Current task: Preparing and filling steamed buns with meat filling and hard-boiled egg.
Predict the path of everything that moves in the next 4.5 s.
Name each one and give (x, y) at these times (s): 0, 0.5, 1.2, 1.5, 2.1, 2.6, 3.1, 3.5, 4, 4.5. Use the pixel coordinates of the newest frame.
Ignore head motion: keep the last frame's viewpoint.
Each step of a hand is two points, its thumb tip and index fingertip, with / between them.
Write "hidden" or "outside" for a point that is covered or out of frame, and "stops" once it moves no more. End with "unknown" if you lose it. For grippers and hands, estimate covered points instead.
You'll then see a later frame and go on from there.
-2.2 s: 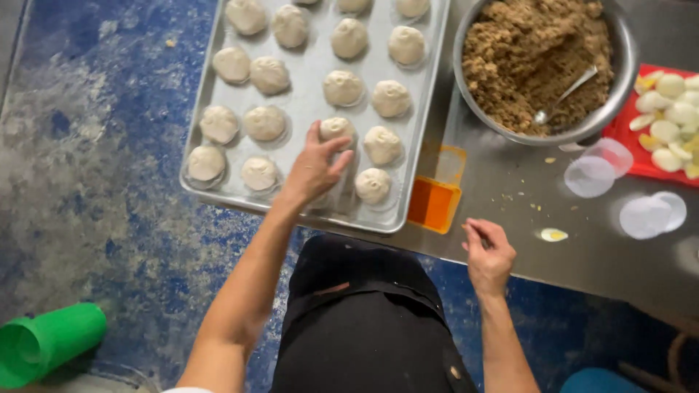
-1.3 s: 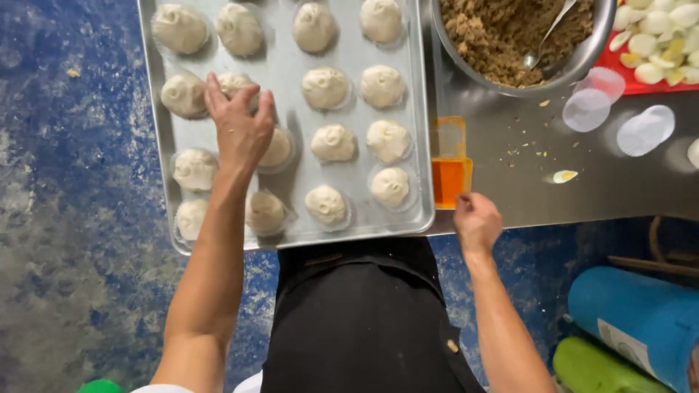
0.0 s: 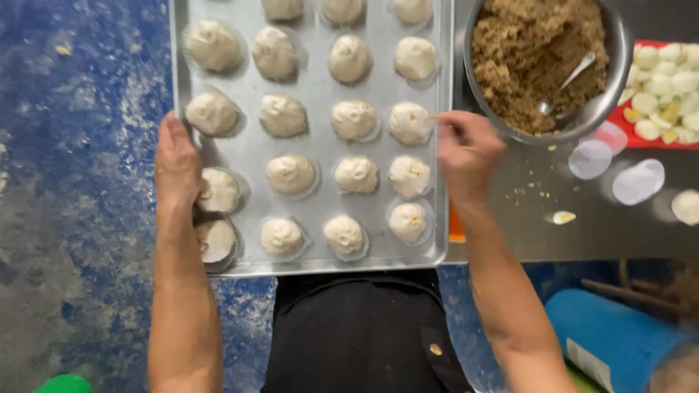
metal baking tray of buns: (312, 93) (312, 102) (304, 75) (295, 66) (290, 75) (308, 87) (283, 85) (284, 85) (276, 78) (286, 62)
orange-tipped toothpick: (433, 118) (467, 226) (410, 37) outside outside (466, 227) (339, 217) (328, 160) (371, 104) (465, 208)
left hand: (172, 118)/(176, 113) (144, 78)/(178, 79) (154, 72)/(166, 72) (155, 79)/(166, 78) (146, 90)/(173, 89) (151, 70)/(169, 66) (129, 61)/(149, 59) (137, 67)/(163, 70) (131, 73)/(155, 78) (140, 53)/(158, 67)
right hand: (447, 124)/(447, 120) (469, 230)/(471, 228) (420, 30)/(422, 24) outside outside (466, 231)/(468, 229) (355, 220)/(355, 214) (337, 161)/(332, 158) (384, 115)/(381, 108) (469, 213)/(472, 210)

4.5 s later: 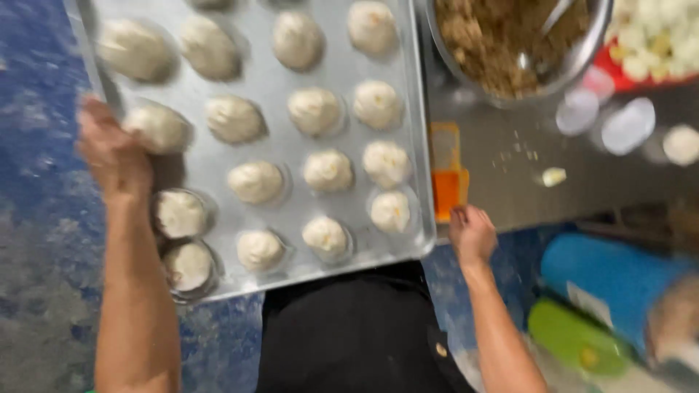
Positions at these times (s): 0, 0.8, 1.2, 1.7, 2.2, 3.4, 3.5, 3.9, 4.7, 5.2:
metal baking tray of buns: (262, 93) (260, 99) (245, 97) (244, 100) (268, 95) (236, 69) (235, 70) (260, 83) (281, 91) (262, 91)
orange-tipped toothpick: (452, 209) outside outside (458, 124) (456, 221) (193, 108) (191, 82) (267, 26) (489, 192) outside
left hand: (88, 98)/(109, 103) (87, 114)/(97, 105) (73, 116)/(82, 106) (69, 125)/(91, 124) (123, 126)/(101, 103) (77, 90)/(93, 83) (77, 93)/(95, 86) (98, 102)/(116, 99) (89, 95)/(150, 131) (84, 82)/(122, 90)
right hand: (456, 213)/(459, 210) outside outside (465, 122)/(471, 121) (461, 224)/(465, 220) (205, 102)/(196, 98) (194, 83)/(186, 77) (280, 29)/(278, 23) (498, 190)/(504, 190) outside

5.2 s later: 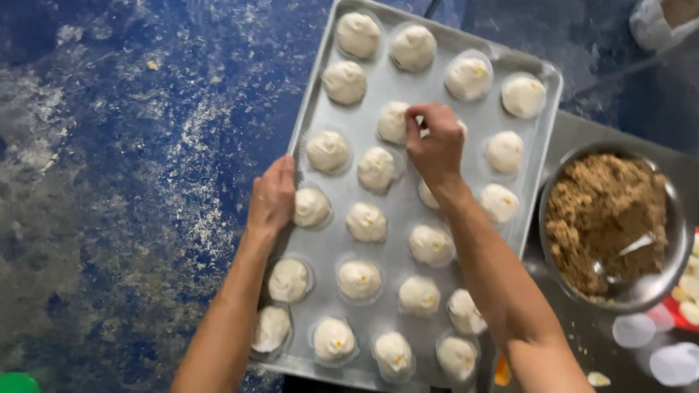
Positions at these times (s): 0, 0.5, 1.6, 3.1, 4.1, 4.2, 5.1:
metal baking tray of buns: (402, 205) (388, 197) (365, 186) (385, 189) (386, 183) (391, 185) (374, 184)
orange-tipped toothpick: (406, 115) (400, 18) (488, 336) (289, 188) (538, 330) (551, 298) (336, 60)
left hand: (284, 158)/(291, 163) (275, 157)/(280, 160) (240, 148)/(251, 174) (256, 186)/(270, 199) (254, 195)/(258, 210) (258, 195)/(262, 209) (247, 197)/(254, 195)
right hand: (412, 117)/(414, 115) (399, 16)/(401, 14) (487, 342)/(490, 340) (297, 188)/(297, 188) (544, 330)/(548, 334) (555, 303)/(558, 305) (346, 63)/(347, 64)

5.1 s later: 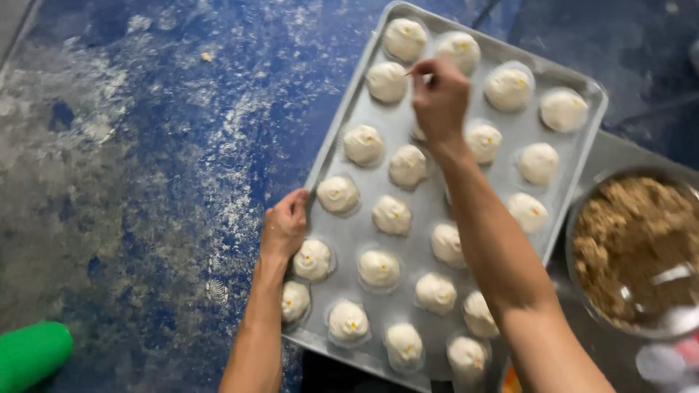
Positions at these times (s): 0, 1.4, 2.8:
metal baking tray of buns: (426, 199) (416, 190) (436, 171)
orange-tipped toothpick: (407, 73) (521, 316) hidden
left hand: (301, 197)/(305, 196) (304, 198)/(295, 203) (302, 143)/(302, 154)
right hand: (417, 76)/(418, 77) (528, 318)/(526, 317) (501, 338)/(496, 324)

